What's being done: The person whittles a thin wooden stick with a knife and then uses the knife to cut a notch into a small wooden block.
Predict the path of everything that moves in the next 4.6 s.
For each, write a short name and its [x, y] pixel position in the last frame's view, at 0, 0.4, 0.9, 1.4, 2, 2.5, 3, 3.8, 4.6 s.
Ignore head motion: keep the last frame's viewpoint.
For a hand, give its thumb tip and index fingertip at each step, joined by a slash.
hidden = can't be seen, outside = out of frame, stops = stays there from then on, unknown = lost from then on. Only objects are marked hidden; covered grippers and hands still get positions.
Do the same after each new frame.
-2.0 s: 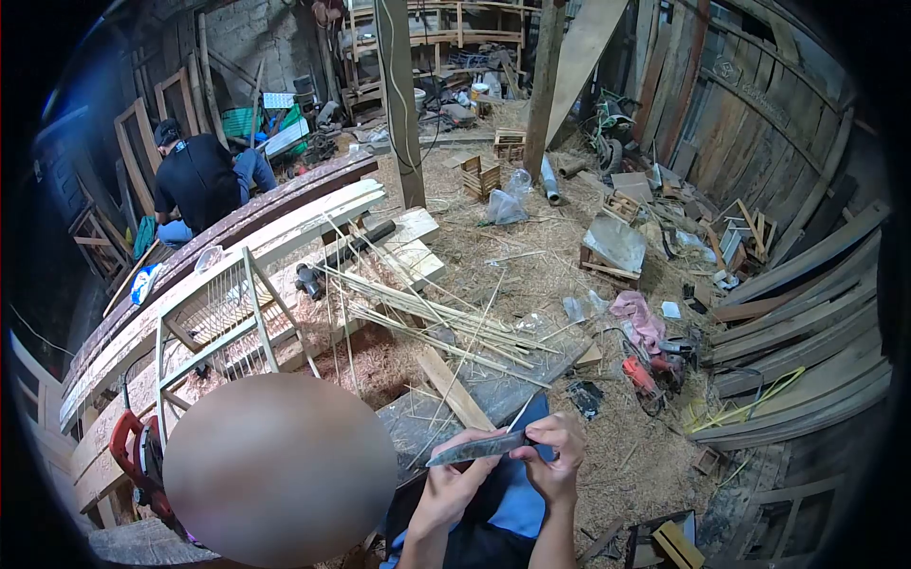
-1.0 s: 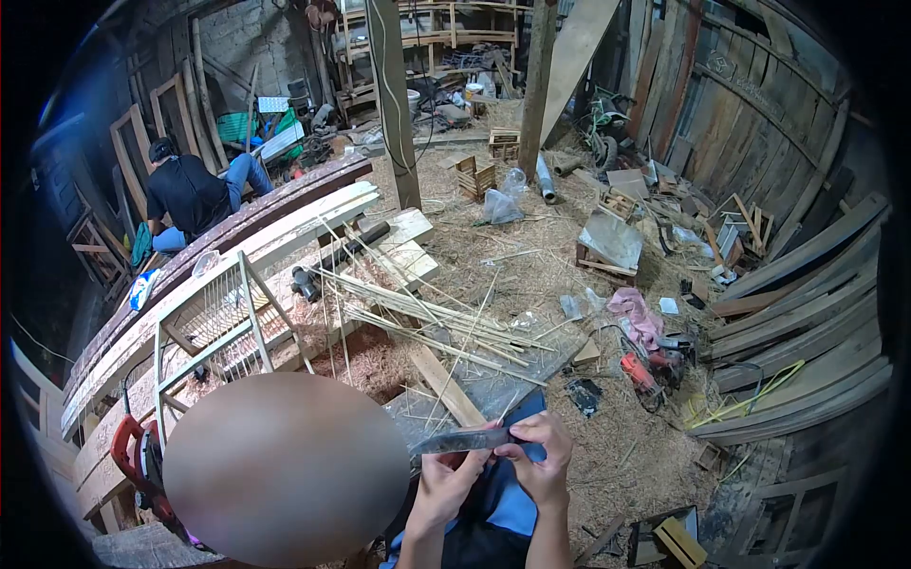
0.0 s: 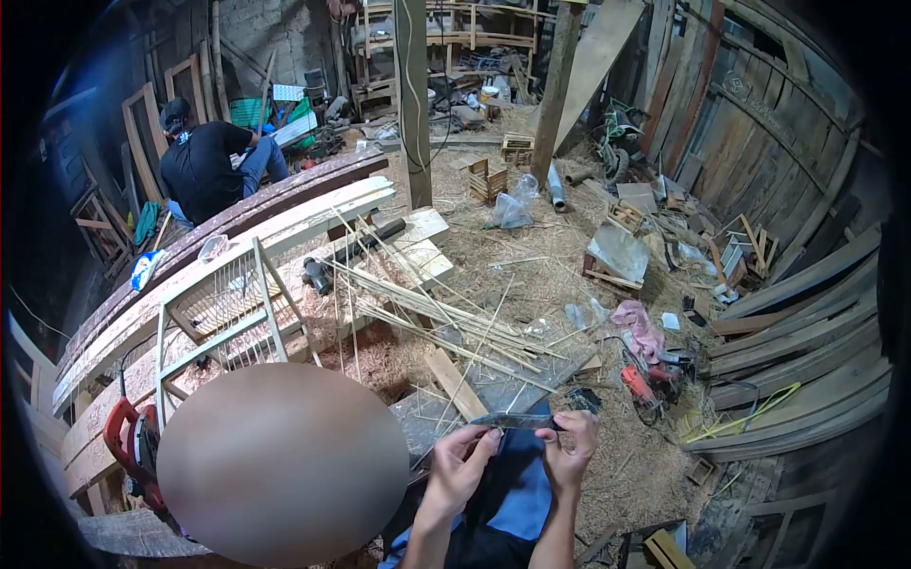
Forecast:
knife with black handle: [524, 421] [634, 401] [493, 426] [484, 437] [487, 445] [586, 406] [487, 444] [610, 407] [494, 441]
thin whittled wooden stick: [505, 415] [457, 415] [495, 421] [503, 423] [511, 426] [493, 423] [512, 426] [491, 425] [517, 424]
left hand: [496, 431]/[504, 430] [449, 430]/[453, 409] [485, 436]/[493, 428] [493, 439]/[498, 425] [498, 446]/[504, 425] [487, 438]/[493, 413] [500, 443]/[505, 419] [483, 441]/[490, 417] [500, 449]/[508, 421]
right hand: [532, 424]/[555, 419] [626, 407]/[632, 412] [504, 434]/[531, 427] [501, 441]/[528, 432] [500, 446]/[530, 436] [590, 417]/[605, 420] [503, 448]/[529, 439] [617, 416]/[625, 419] [508, 445]/[535, 436]

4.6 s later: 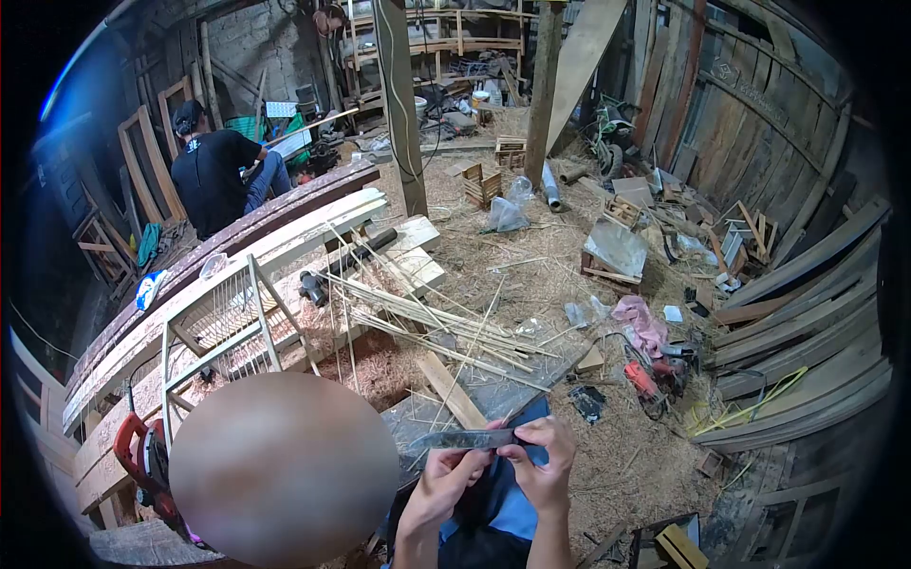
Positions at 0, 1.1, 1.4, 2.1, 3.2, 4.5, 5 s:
knife with black handle: [478, 440] [489, 449] [493, 448] [524, 420] [597, 395] [539, 400] [619, 394]
thin whittled wooden stick: [503, 422] [513, 427] [515, 428] [480, 430] [487, 434] [511, 428] [539, 433]
left hand: [486, 448]/[495, 420] [489, 459]/[497, 437] [489, 458]/[500, 434] [473, 439]/[484, 415] [478, 444]/[481, 426] [498, 445]/[502, 428] [495, 455]/[498, 447]
right hand: [492, 443]/[519, 433] [501, 453]/[533, 439] [507, 451]/[538, 439] [533, 427]/[559, 424] [593, 405]/[605, 408] [512, 425]/[513, 420] [586, 402]/[587, 407]

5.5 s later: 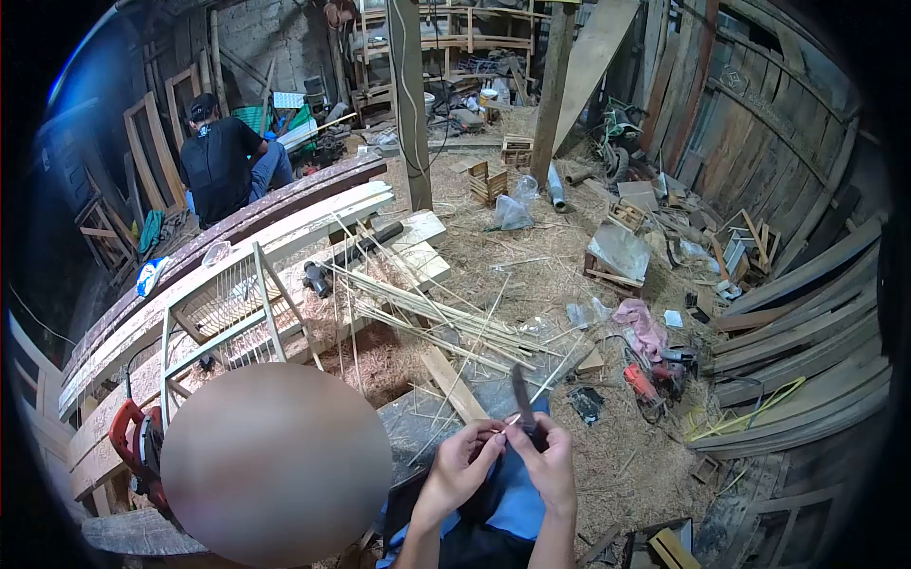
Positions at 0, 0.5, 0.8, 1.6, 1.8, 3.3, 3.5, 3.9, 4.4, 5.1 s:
knife with black handle: [525, 407] [479, 424] [475, 434] [512, 423] [508, 424] [529, 418] [520, 418] [510, 418] [482, 418] [620, 381]
thin whittled wooden stick: [538, 393] [520, 371] [545, 378] [539, 375] [536, 374] [487, 348] [483, 347] [502, 378] [528, 378] [463, 355]
left hand: [502, 435]/[503, 423] [484, 429]/[490, 412] [487, 436]/[490, 416] [497, 434]/[501, 423] [494, 433]/[500, 421] [461, 411]/[468, 422] [457, 413]/[465, 426] [477, 424]/[484, 434] [492, 429]/[502, 413] [438, 414]/[446, 406]
right hand: [513, 422]/[515, 418] [491, 432]/[500, 416] [491, 438]/[503, 417] [520, 426]/[532, 409] [516, 426]/[530, 408] [534, 427]/[553, 407] [526, 426]/[546, 406] [517, 425]/[537, 407] [502, 424]/[517, 406] [627, 399]/[629, 397]

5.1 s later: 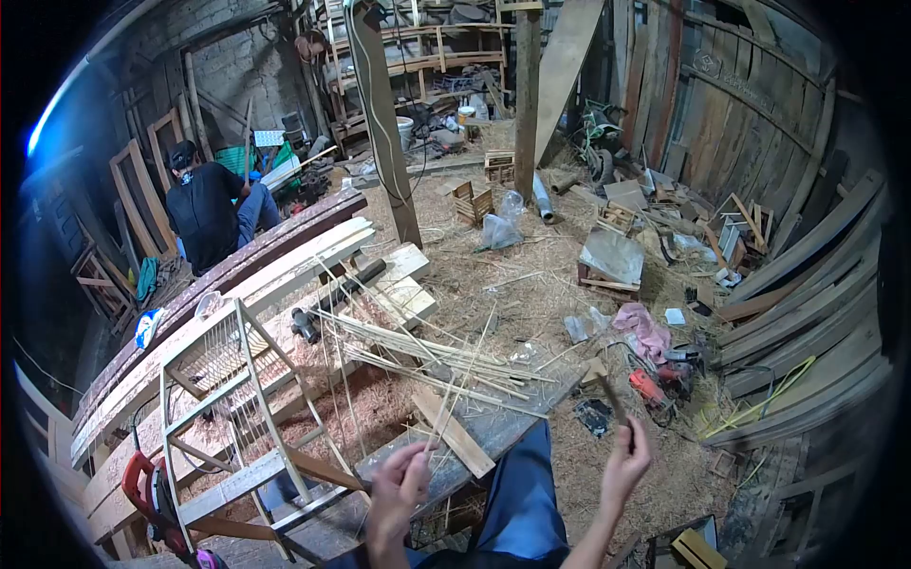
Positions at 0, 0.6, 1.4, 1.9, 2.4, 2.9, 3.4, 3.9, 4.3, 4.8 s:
knife with black handle: [615, 404] [428, 468] [474, 453] [461, 455] [461, 464] [428, 476] [433, 482] [550, 425] [508, 441] [459, 474]
thin whittled wooden stick: [446, 398] [464, 413] [442, 411] [427, 401] [422, 416] [462, 415] [482, 413] [441, 412] [437, 419] [481, 426]
left hand: [425, 459]/[434, 450] [438, 465]/[446, 465] [432, 466]/[434, 464] [415, 465]/[418, 464] [410, 474]/[410, 480] [441, 470]/[441, 462] [449, 480]/[448, 470] [431, 464]/[438, 461] [427, 463]/[445, 465] [457, 471]/[466, 458]
right hand: [623, 423]/[627, 418] [442, 472]/[469, 457] [484, 456]/[514, 444] [467, 457]/[500, 447] [467, 470]/[494, 455] [444, 479]/[471, 461] [450, 481]/[480, 467] [552, 439]/[580, 435] [513, 450]/[545, 441] [469, 480]/[503, 464]

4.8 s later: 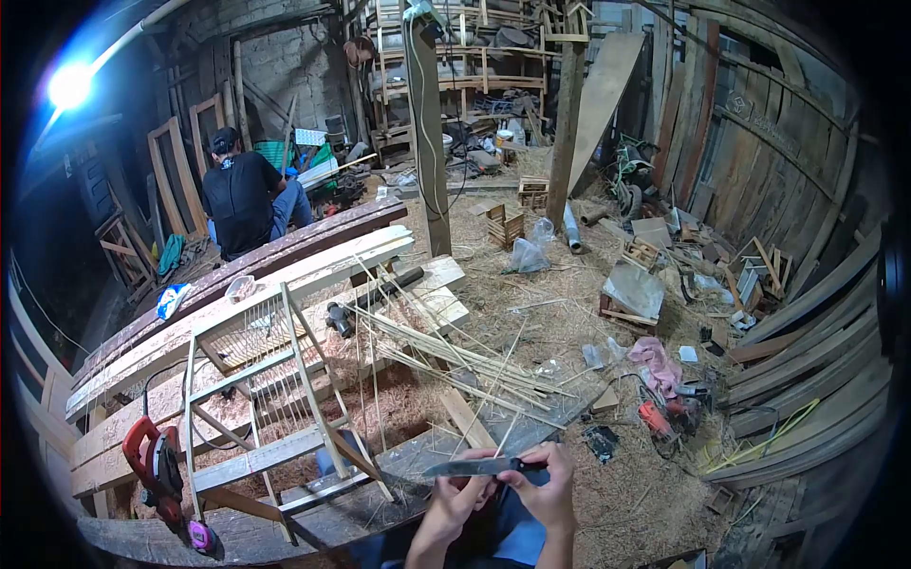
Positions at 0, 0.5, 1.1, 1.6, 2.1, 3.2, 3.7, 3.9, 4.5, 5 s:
knife with black handle: [485, 467] [527, 457] [509, 458] [505, 460] [523, 451] [562, 439] [491, 469] [495, 475] [598, 440] [504, 473]
thin whittled wooden stick: [512, 422] [544, 416] [526, 419] [520, 422] [501, 424] [523, 422] [543, 422] [549, 424] [527, 417] [548, 426]
left hand: [486, 462]/[494, 452] [512, 469]/[513, 462] [504, 461]/[510, 456] [496, 465]/[496, 459] [491, 455]/[496, 451] [501, 456]/[509, 441] [503, 469]/[511, 450] [508, 475]/[516, 456] [508, 459]/[513, 446] [514, 470]/[517, 462]
right hand: [495, 473]/[527, 461] [534, 461]/[565, 454] [518, 463]/[546, 456] [514, 460]/[550, 453] [530, 459]/[557, 453] [571, 449]/[587, 452] [501, 477]/[529, 465] [508, 480]/[536, 469] [600, 448]/[612, 449] [514, 476]/[544, 463]

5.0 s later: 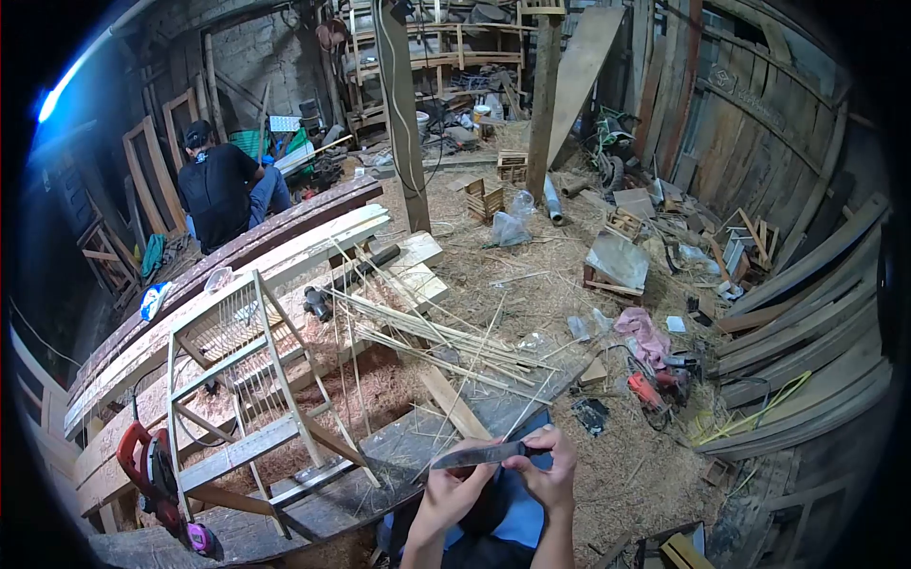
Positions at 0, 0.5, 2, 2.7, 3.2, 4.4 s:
knife with black handle: [488, 454] [596, 426] [526, 380] [543, 347] [533, 356] [503, 366]
thin whittled wooden stick: [530, 404] [480, 422] [542, 371] [529, 316] [512, 328] [507, 325]
thin wooden stick: [473, 370] [473, 370] [473, 370] [473, 370] [488, 356] [430, 362]
left hand: [496, 452]/[499, 442] [472, 440]/[478, 430] [513, 436]/[511, 420] [479, 403]/[478, 386] [453, 387]/[451, 376] [452, 398]/[448, 391]
right hand: [499, 456]/[529, 442] [599, 422]/[611, 429] [523, 406]/[527, 402] [536, 353]/[547, 344] [535, 365]/[544, 358] [500, 376]/[506, 355]

